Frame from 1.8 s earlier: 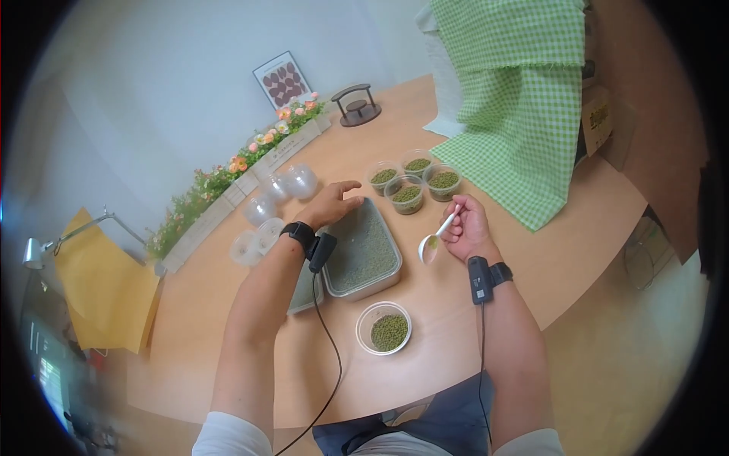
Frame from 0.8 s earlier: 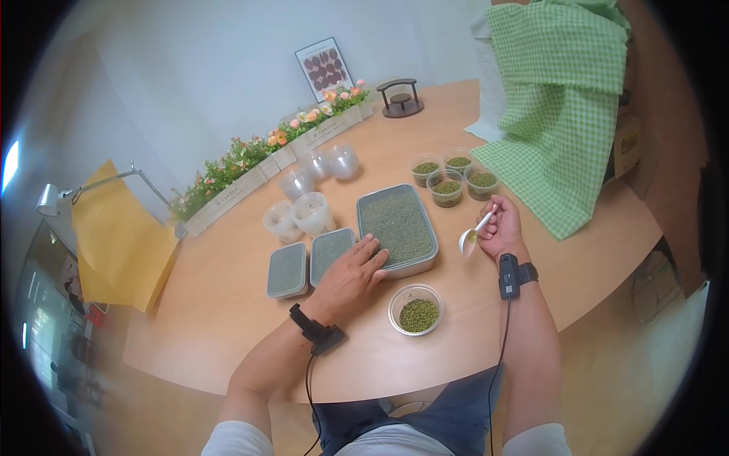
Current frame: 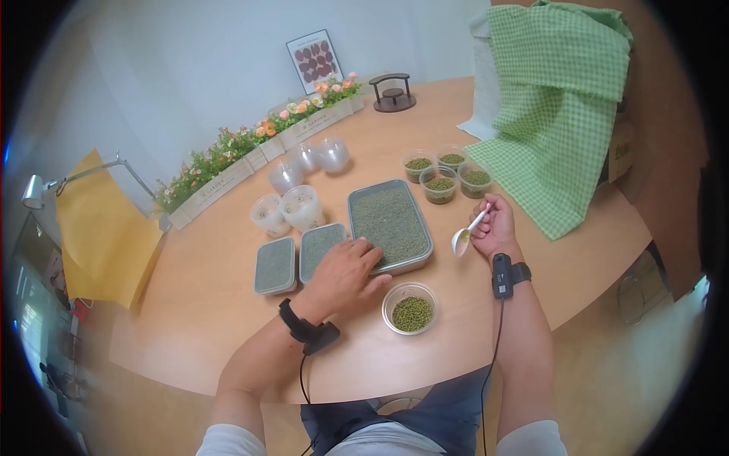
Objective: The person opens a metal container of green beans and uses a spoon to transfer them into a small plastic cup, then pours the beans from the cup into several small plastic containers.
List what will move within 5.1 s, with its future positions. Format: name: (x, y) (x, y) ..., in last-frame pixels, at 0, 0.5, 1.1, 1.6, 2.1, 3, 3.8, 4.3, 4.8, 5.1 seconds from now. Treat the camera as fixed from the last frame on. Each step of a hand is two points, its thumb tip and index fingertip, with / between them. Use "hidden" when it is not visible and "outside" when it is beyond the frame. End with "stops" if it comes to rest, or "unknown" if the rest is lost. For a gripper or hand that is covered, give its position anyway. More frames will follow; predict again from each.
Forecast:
white plastic spoon: (470, 228) (469, 228) (468, 229) (470, 227) (469, 228) (470, 227) (470, 225) (462, 240) (421, 312) (421, 279)
left hand: (385, 274)/(377, 253) (416, 267)/(425, 224) (403, 190)/(401, 179) (405, 178)/(401, 186) (386, 162)/(387, 171) (351, 189)/(354, 195) (362, 236)/(358, 215) (333, 286)/(326, 262) stops
right hand: (487, 194)/(489, 207) (489, 193)/(491, 208) (488, 193)/(490, 207) (489, 193)/(490, 207) (488, 193)/(489, 206) (487, 193)/(489, 206) (490, 192)/(492, 206) (471, 206)/(475, 220) (426, 260)/(428, 281) (416, 222)/(420, 245)

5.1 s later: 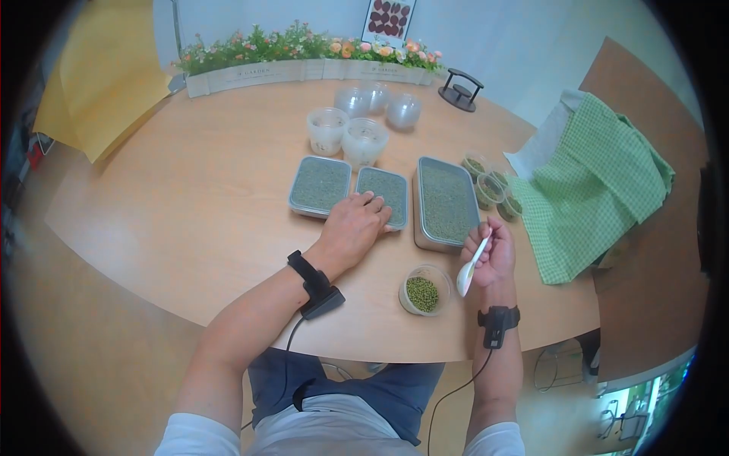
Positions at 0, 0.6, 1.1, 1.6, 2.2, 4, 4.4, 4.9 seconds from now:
white plastic spoon: (473, 264) (482, 194) (416, 179) (410, 185) (402, 195) (410, 191) (436, 194) (444, 251)
small translucent container lid: (383, 197) (385, 194) (371, 171) (370, 171) (374, 168) stops
left hand: (386, 230)/(384, 213) (390, 224)/(391, 204) (368, 199)/(366, 176) (367, 199)/(366, 178) (371, 200)/(367, 177) stops
right hand: (489, 216)/(490, 237) (512, 158)/(510, 174) (457, 166)/(441, 169) (437, 177)/(423, 181) (436, 181)/(422, 184) (449, 176)/(439, 183) (469, 173)/(462, 180) (463, 210)/(455, 222)

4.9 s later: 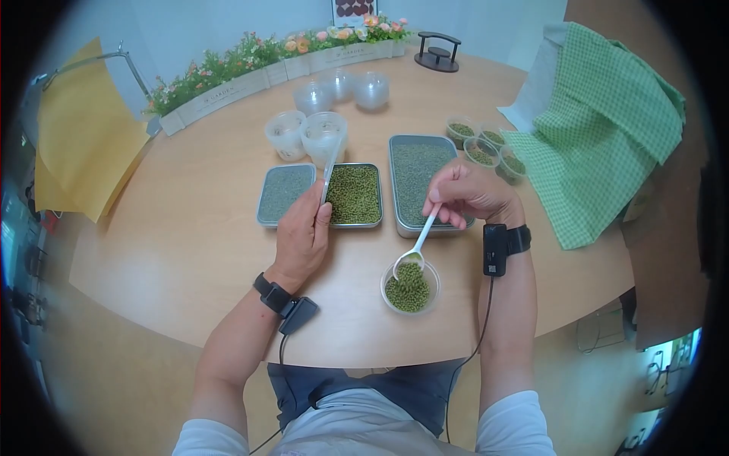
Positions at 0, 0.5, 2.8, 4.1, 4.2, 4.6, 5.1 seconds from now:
white plastic spoon: (419, 243) (394, 233) (403, 219) (371, 170) (372, 172) (384, 167) (377, 186)
right hand: (433, 191)/(427, 206) (420, 192)/(410, 203) (433, 173)/(422, 185) (399, 159)/(389, 162) (400, 160)/(389, 164) (411, 148)/(401, 156) (402, 158)/(392, 168)

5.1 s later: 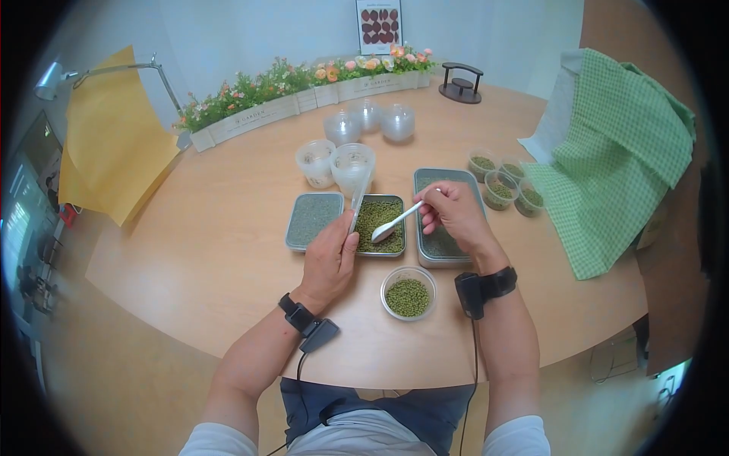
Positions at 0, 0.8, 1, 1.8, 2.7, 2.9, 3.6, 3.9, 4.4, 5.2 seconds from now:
white plastic spoon: (401, 218) (393, 219) (408, 222) (409, 195) (426, 210) (424, 243) (433, 265) (430, 259) (435, 291) (384, 248)
small translucent container lid: (359, 198) (359, 199) (361, 199) (361, 199) (367, 205) (374, 213) (378, 222) stops
left hand: (356, 234)/(354, 213) (356, 235)/(353, 213) (356, 235)/(353, 213) (357, 235)/(353, 213) (366, 240)/(363, 220) (376, 246)/(373, 224) (383, 258)/(395, 236) (384, 256)/(397, 234) (337, 257)/(331, 212) (323, 246)/(320, 221)
right hand: (426, 192)/(416, 201) (415, 198)/(406, 207) (429, 193)/(423, 204) (434, 177)/(426, 188) (461, 176)/(452, 188) (452, 195)/(444, 210) (457, 206)/(449, 225) (459, 198)/(451, 218) (494, 266)/(476, 272) (438, 210)/(420, 224)

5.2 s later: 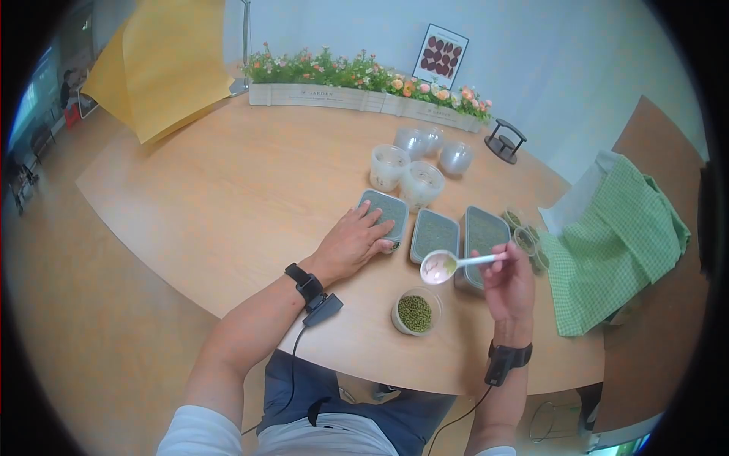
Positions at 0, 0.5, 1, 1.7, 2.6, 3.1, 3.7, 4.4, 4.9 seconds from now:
white plastic spoon: (460, 263) (421, 204) (392, 223) (398, 209) (394, 211) (416, 212) (414, 209) (405, 221) (419, 213)
small translucent container lid: (382, 219) (371, 189) stops
left hand: (388, 245)/(388, 221) (364, 205)/(367, 188) stops
right hand: (512, 246)/(498, 252) (453, 204)/(441, 201) (425, 220)/(413, 219) (425, 218)/(417, 213) (420, 222)/(413, 216) (446, 209)/(436, 208) (438, 210)/(429, 211) (443, 214)/(433, 219) (461, 210)/(450, 214)

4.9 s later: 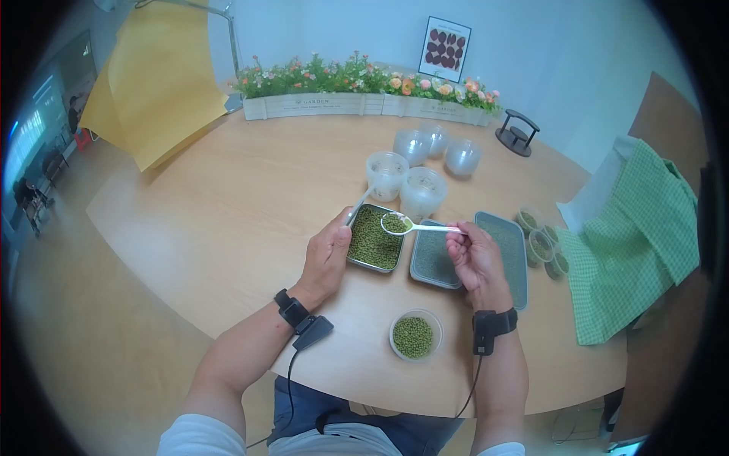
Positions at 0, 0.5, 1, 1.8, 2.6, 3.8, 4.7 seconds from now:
white plastic spoon: (418, 227) (450, 262) (444, 291) (397, 243) (422, 231) (424, 227) (421, 236)
small translucent container lid: (359, 205) (355, 208) (356, 203) (360, 207) (363, 206) (369, 210) (376, 216)
left hand: (348, 226)/(353, 206) (346, 224)/(352, 205) (345, 224)/(349, 207) (348, 226)/(354, 207) (352, 229)/(357, 207) (360, 235)/(360, 213) (370, 242)/(367, 218)
right hand: (464, 220)/(452, 225) (493, 222)/(483, 232) (477, 254)/(468, 265) (428, 236)/(417, 241) (470, 222)/(456, 226) (468, 219)/(453, 223) (468, 222)/(455, 228)

